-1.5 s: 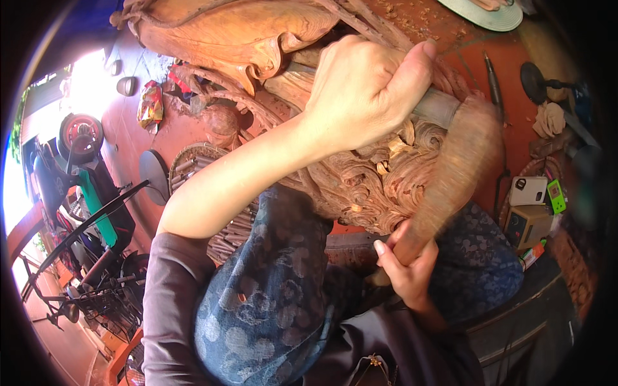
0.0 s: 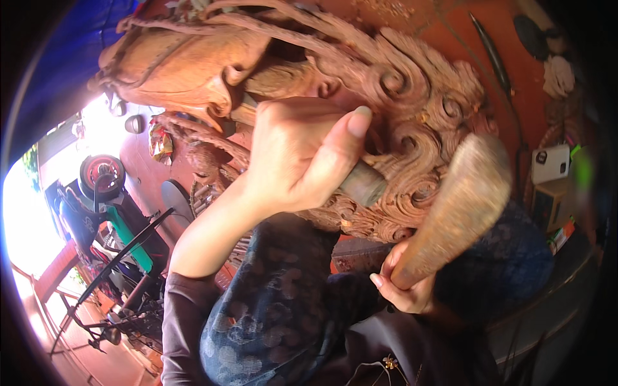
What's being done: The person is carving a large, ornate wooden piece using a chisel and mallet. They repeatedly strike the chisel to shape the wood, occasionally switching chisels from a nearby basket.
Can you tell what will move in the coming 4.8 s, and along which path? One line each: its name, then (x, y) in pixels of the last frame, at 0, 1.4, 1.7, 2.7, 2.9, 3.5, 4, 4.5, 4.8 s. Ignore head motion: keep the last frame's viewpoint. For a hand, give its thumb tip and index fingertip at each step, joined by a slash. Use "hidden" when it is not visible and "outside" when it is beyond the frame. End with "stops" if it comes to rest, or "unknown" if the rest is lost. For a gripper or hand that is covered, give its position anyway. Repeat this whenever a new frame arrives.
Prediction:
long wooden mallet: (446, 224) (433, 207) (439, 196) hidden hidden (582, 243) (542, 273) (425, 333) (407, 305)
wood-handled chisel with dark narrow blade: (309, 154) (263, 199) (234, 246) hidden hidden hidden hidden hidden hidden
wood-handled chisel with flared blade: hidden hidden hidden hidden hidden hidden (233, 192) (144, 202) (291, 240)
left hand: (369, 118)/(341, 153) (290, 286)/(270, 260) (318, 320)/(290, 282) (257, 248)/(264, 248) (254, 238)/(257, 241) (242, 237)/(244, 231) (233, 186)/(236, 189) (147, 214)/(158, 201) (326, 333)/(320, 297)
right hand: (374, 277)/(392, 261) (388, 258)/(405, 250) (389, 263)/(404, 235) unknown

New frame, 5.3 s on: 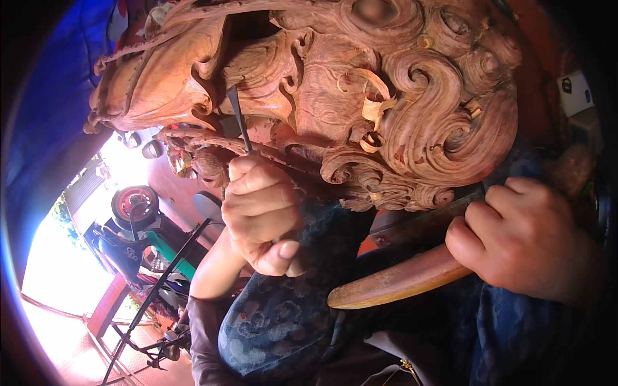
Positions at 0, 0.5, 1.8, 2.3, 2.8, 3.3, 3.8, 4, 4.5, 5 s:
long wooden mallet: (454, 259) (453, 259) (440, 273) (411, 238) (427, 267) (425, 250) (426, 249) (445, 278) (443, 257) (448, 233)
wood-handled chisel with flared blade: (259, 179) (244, 177) (244, 171) (245, 170) (271, 187) (244, 168) (246, 165) (249, 163) (264, 183) (252, 165)
left hand: (302, 246)/(289, 224) (282, 227)/(274, 210) (276, 217)/(264, 208) (276, 215)/(264, 203) (309, 249)/(290, 241) (282, 211)/(274, 202) (282, 205)/(271, 198) (288, 197)/(275, 191) (343, 272)/(308, 244) (290, 208)/(278, 196)
right hand: (481, 243)/(481, 231) (486, 245)/(483, 231) (480, 224)/(480, 229) (462, 171)/(457, 202) (460, 212)/(460, 225) (456, 212)/(458, 212) (455, 169)/(454, 183) (465, 158)/(473, 186) (484, 194)/(484, 193) (478, 204)/(479, 192)

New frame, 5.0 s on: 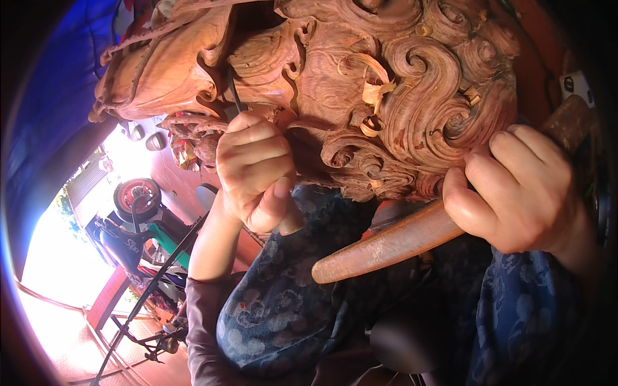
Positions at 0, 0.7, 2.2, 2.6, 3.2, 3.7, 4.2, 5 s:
long wooden mallet: (449, 219) (452, 243) (453, 221) (453, 219) (461, 232) (450, 237) (459, 226) (483, 240)
wood-handled chisel with flared blade: (255, 148) (244, 144) (272, 168) (262, 142) (246, 130) (243, 215) (316, 151) (246, 120)
left hand: (291, 190)/(280, 180) (274, 180)/(272, 175) (343, 301)/(325, 201) (303, 220)/(302, 173) (270, 176)/(288, 145) (220, 311)/(271, 244) (389, 286)/(408, 208) (281, 148)/(295, 144)
right hand: (479, 192)/(479, 178) (474, 135)/(482, 162) (479, 187)/(480, 178) (476, 188)/(481, 182) (483, 190)/(493, 183) (490, 177)/(496, 161) (476, 197)/(490, 198) (511, 139)/(523, 139)

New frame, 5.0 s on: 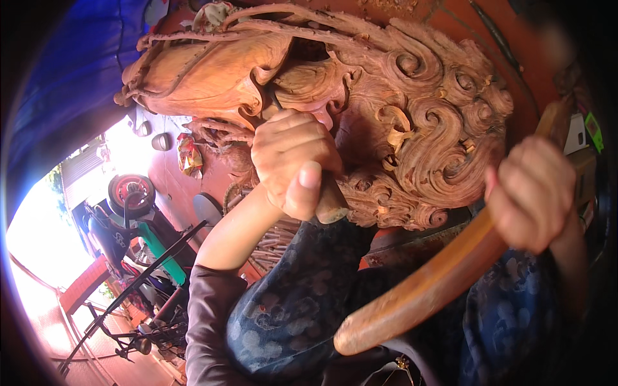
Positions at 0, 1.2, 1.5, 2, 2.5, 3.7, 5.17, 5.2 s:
long wooden mallet: (468, 254) (460, 251) (459, 253) (458, 260) (453, 210) (468, 237) (460, 184) (466, 195)
wood-handled chisel with flared blade: (293, 143) (307, 172) (294, 162) (280, 166) (279, 164) (333, 171) (309, 156) (315, 165)
left hand: (324, 171)/(326, 169) (355, 219)/(324, 208) (330, 206)/(314, 195) (308, 207)/(292, 195) (303, 189)/(290, 190) (386, 212)/(364, 203) (363, 186)/(333, 187) (382, 207)/(347, 199)
right hand: (492, 179)/(501, 178) (473, 223)/(482, 224) (476, 224)/(480, 225) (483, 218)/(487, 221) (501, 148)/(503, 148) (492, 204)/(494, 197) (501, 154)/(500, 139) (505, 158)/(504, 145)

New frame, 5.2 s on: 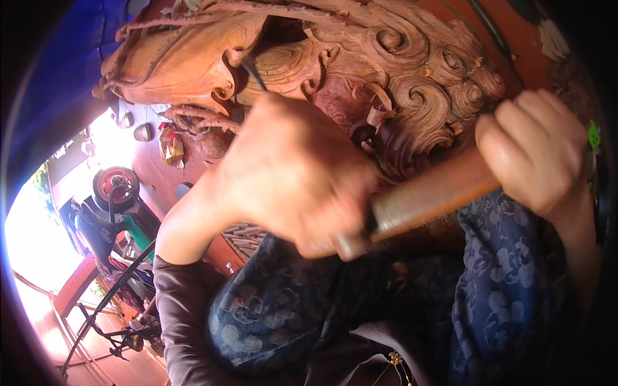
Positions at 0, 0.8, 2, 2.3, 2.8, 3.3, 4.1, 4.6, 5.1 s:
long wooden mallet: (459, 180) (449, 231) (460, 241) (470, 244) (481, 152) (494, 165) (495, 144) (479, 105) (504, 181)
wood-handled chisel with flared blade: (292, 145) (267, 137) (310, 117) (311, 121) (307, 115) (306, 113) (310, 103) (306, 89) (315, 126)
left hand: (366, 191)/(327, 182) (302, 172)/(291, 162) (381, 141)/(342, 151) (380, 133)/(341, 151) (373, 112)/(342, 141) (374, 102)/(346, 130) (367, 77)/(346, 116) (369, 57)/(359, 90) (373, 114)/(341, 144)
right hand: (501, 144)/(501, 129) (476, 197)/(480, 193) (480, 198)/(480, 210) (496, 169)/(503, 191) (499, 62)/(517, 59) (491, 47)/(510, 46) (493, 27)/(502, 22) (490, 22)/(501, 14) (505, 59)/(511, 51)

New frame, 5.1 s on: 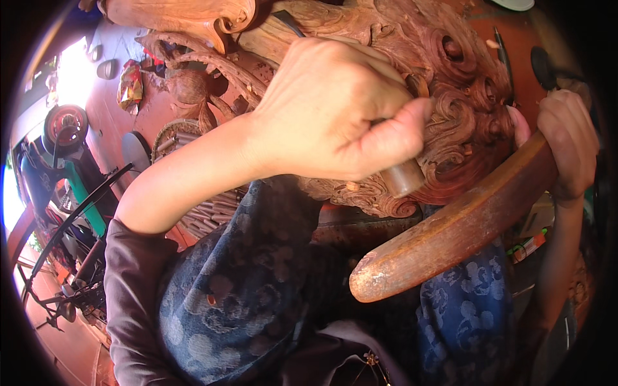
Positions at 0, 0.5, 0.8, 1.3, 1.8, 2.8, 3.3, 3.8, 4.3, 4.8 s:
long wooden mallet: (492, 207) (496, 193) (493, 216) (484, 203) (510, 206) (457, 243) (452, 248) (443, 244) (445, 251) hidden
wood-handled chisel with flared blade: (340, 95) (330, 71) (380, 106) (340, 80) (360, 58) (328, 166) (334, 153) (298, 112) (367, 118) (391, 92)
left hand: (413, 105)/(362, 124) (400, 68)/(351, 95) (442, 233)/(386, 179) (420, 89)/(389, 102) (443, 68)/(386, 82) (397, 263)/(397, 206) (400, 276)/(380, 210) (366, 155)/(326, 142) (480, 252)/(421, 179) (532, 163)/(439, 142)
right hand: (527, 110)/(541, 109) (531, 87)/(549, 87) (527, 109)/(545, 116) (509, 126)/(529, 128) (526, 91)/(546, 95) (478, 200)/(476, 214) (444, 228)/(463, 225) (455, 222)/(460, 220) (460, 230)/(464, 222) (554, 310)/(585, 258)

